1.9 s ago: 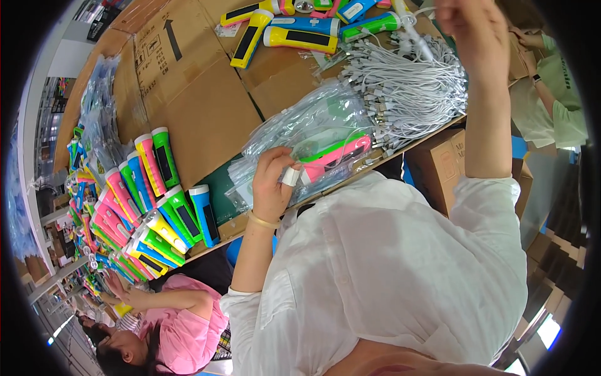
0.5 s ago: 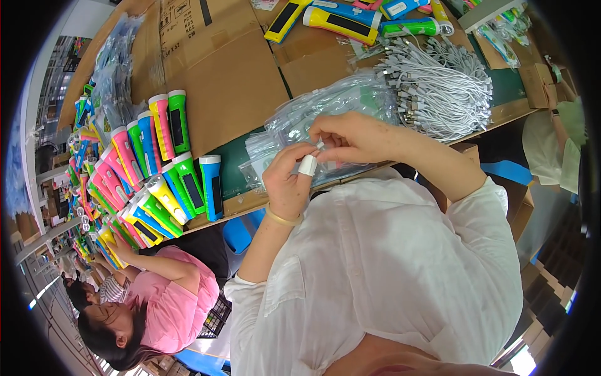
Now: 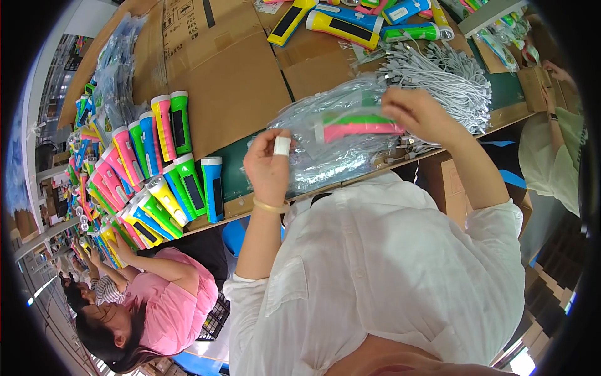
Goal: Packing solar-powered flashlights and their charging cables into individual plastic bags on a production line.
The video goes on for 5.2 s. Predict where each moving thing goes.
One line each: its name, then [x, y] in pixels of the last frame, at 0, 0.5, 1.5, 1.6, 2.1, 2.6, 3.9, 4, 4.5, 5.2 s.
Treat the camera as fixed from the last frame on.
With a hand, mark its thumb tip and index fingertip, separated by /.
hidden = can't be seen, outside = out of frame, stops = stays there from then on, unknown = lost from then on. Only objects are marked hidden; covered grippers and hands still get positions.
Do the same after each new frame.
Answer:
yellow and pink flashlight: [343, 30] [343, 30] [343, 30] [343, 30] [337, 24] [333, 39] [355, 152] [356, 152] [358, 151] [352, 151]
clear plastic bag: hidden [351, 111] [334, 131] [332, 132] [345, 133] [347, 138] [350, 144] stops
white charging cable: hidden hidden hidden hidden hidden hidden hidden [439, 72] [473, 54] [399, 113]
left hand: [286, 135]/[284, 130] [310, 118]/[310, 107] [296, 141]/[290, 134] [294, 142]/[289, 133] [315, 155]/[315, 148] [325, 170]/[329, 164] [315, 160]/[311, 154] stops
right hand: [388, 109]/[391, 105] outside [316, 135]/[308, 131] [321, 134]/[313, 130] [326, 46]/[328, 37] [328, 47]/[330, 23] [438, 71]/[438, 67] [444, 73]/[445, 69] [501, 38]/[487, 43] [423, 113]/[433, 118]

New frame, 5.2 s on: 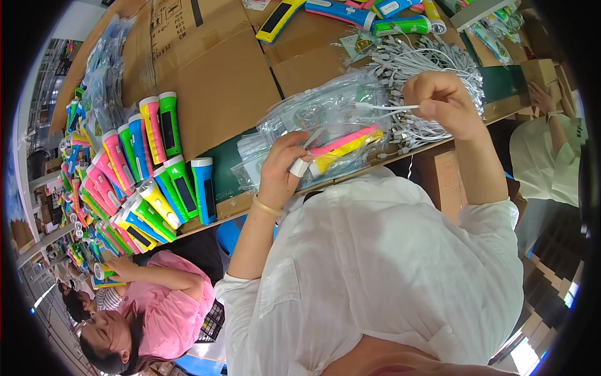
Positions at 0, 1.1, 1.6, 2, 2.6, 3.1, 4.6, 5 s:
yellow and pink flashlight: [345, 148] [332, 157] [333, 155] [354, 105] hidden hidden hidden hidden
green and blue flashlight: [401, 26] [401, 26] [401, 26] [401, 26] [401, 26] [401, 26] [399, 67] [361, 122]
clear plastic bag: [341, 144] [333, 151] [329, 153] [341, 101] hidden hidden hidden hidden
clear plastic bag: hidden hidden hidden hidden [345, 109] [328, 125] [351, 134] [353, 139]
white charging cable: [393, 108] [311, 146] hidden hidden hidden hidden hidden hidden
left hand: [309, 158]/[305, 153] [298, 166]/[292, 160] [286, 163]/[286, 157] [275, 127]/[272, 119] [306, 114]/[313, 100] [285, 125]/[281, 119] [315, 167]/[330, 156] [325, 173]/[338, 166]
right hand: [417, 108]/[428, 113] [329, 150]/[332, 139] [329, 147]/[332, 137] [378, 67]/[378, 61] [337, 93]/[329, 82] [310, 111]/[300, 105] [437, 70]/[422, 45] [375, 103]/[363, 89]

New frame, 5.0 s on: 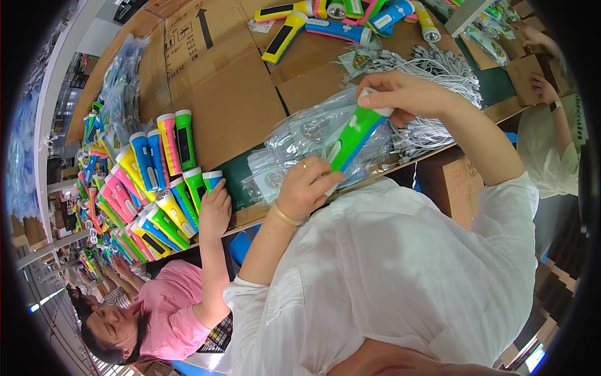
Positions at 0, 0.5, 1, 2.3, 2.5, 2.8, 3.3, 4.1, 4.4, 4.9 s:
green and blue flashlight: [357, 133] [325, 141] [342, 174] [351, 160] [343, 163] [338, 171] [340, 173] hidden hidden hidden
clear plastic bag: [352, 150] [340, 156] [348, 157] [345, 156] [339, 157] [336, 164] [335, 165] hidden hidden hidden
clear plastic bag: hidden hidden hidden hidden hidden hidden hidden [347, 117] [349, 125] [330, 139]
white charging cable: hidden hidden hidden [347, 130] [325, 146] [312, 158] hidden hidden hidden hidden
left hand: [327, 184]/[339, 176] [313, 173]/[311, 167] [325, 172]/[323, 168] [317, 167]/[311, 161] [304, 172]/[294, 167] [306, 170]/[300, 164] [303, 169]/[303, 162] [313, 117]/[316, 109] [311, 129]/[316, 117] [288, 142]/[284, 137]
right hand: [367, 115]/[358, 103] [339, 154]/[325, 131] [351, 162]/[344, 156] [378, 129]/[390, 126] [364, 146]/[371, 139] [328, 165]/[329, 153] [318, 167]/[320, 158] [381, 8]/outside [331, 117]/[329, 112] [314, 132]/[301, 127]

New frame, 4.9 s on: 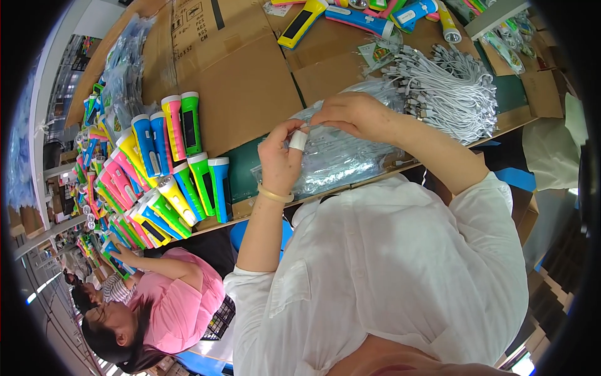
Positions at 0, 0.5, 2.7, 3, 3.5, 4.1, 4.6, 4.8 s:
blue and pink flashlight: [359, 21] [359, 21] [356, 162] [368, 155] [369, 154] [370, 154] [361, 160] [358, 161]
clear plastic bag: [347, 132] [355, 130] [358, 155] [364, 149] [365, 149] [365, 150] [358, 155] [357, 159]
white charging cable: hidden hidden hidden hidden [446, 53] [377, 117] [345, 141] [368, 164]
left hand: [303, 131]/[299, 126] [311, 139]/[311, 130] [336, 160]/[337, 156] [328, 153]/[324, 146] [331, 158]/[328, 152] [332, 158]/[327, 152] [319, 163]/[311, 158] [325, 157]/[321, 152]
right hand: [331, 123]/[318, 117] [342, 124]/[335, 117] [370, 155]/[361, 144] [446, 81]/[445, 75] [472, 58]/[471, 58] [401, 104]/[412, 112] [376, 146]/[384, 139] [350, 155]/[348, 145]

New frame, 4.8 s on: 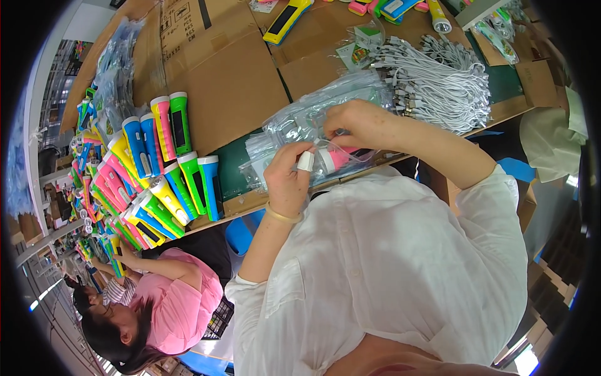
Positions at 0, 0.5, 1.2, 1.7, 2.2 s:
clear plastic bag: hidden hidden [354, 101] [353, 111] [353, 114]
left hand: [310, 151]/[307, 146] [310, 152]/[310, 145] [316, 106]/[316, 95] [320, 108]/[320, 98] [316, 111]/[319, 102]

